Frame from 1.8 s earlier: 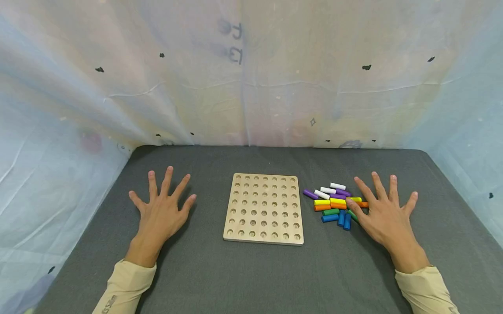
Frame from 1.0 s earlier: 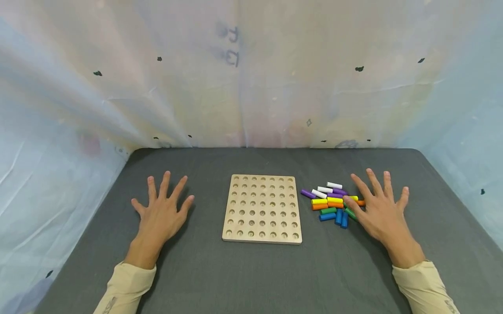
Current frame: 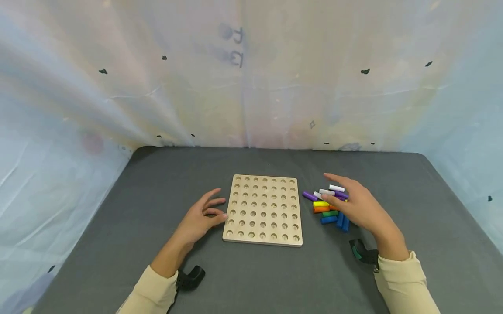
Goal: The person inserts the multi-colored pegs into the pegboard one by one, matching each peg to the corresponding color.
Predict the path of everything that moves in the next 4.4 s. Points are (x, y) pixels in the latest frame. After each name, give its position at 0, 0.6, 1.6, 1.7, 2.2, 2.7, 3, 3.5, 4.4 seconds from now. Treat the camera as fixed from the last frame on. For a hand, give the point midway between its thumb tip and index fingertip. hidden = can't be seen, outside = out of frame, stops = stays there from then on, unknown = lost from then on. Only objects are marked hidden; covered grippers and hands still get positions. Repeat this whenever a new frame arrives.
white peg: (318, 195) (318, 195) (318, 194) (318, 195) (318, 194) (323, 187) (325, 181) (325, 180) (302, 179)
left hand: (220, 203) (224, 213) (224, 216) stops
right hand: (320, 186) (318, 193) (316, 196) (317, 196) (318, 196) (322, 188) (324, 182) (324, 182) (301, 180)

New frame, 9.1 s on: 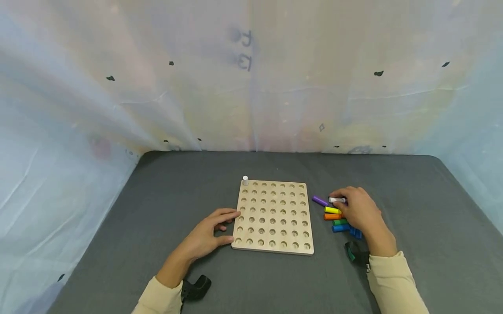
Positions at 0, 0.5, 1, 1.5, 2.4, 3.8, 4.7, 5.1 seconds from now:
white peg: (336, 200) (337, 198) (338, 195) (338, 192) (340, 189) (299, 191) (260, 185) (258, 184)
right hand: (329, 200) (333, 199) (335, 196) (336, 192) (337, 190) (294, 193) (256, 186) (254, 186)

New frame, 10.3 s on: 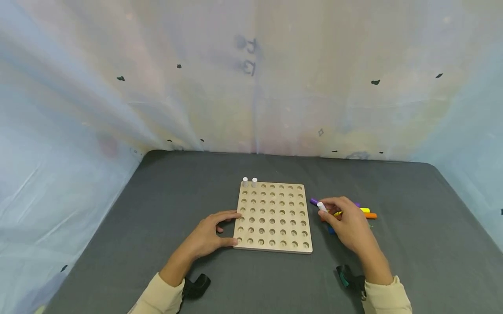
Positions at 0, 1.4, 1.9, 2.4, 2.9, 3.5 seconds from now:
white peg: (322, 208) (315, 207) (286, 196) (271, 187) (265, 181) (264, 184)
right hand: (318, 210) (312, 209) (282, 199) (267, 188) (261, 183) (261, 185)

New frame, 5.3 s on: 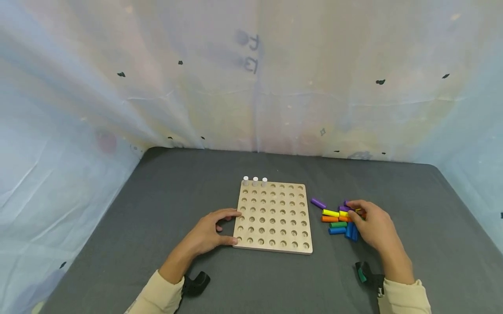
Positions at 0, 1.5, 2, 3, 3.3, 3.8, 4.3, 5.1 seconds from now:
purple peg: (345, 208) (337, 210) (334, 210) (333, 208) (332, 205) (332, 201) (335, 200) (324, 203)
right hand: (345, 211) (326, 210) (330, 210) (329, 210) (329, 206) (328, 202) (330, 201) (319, 205)

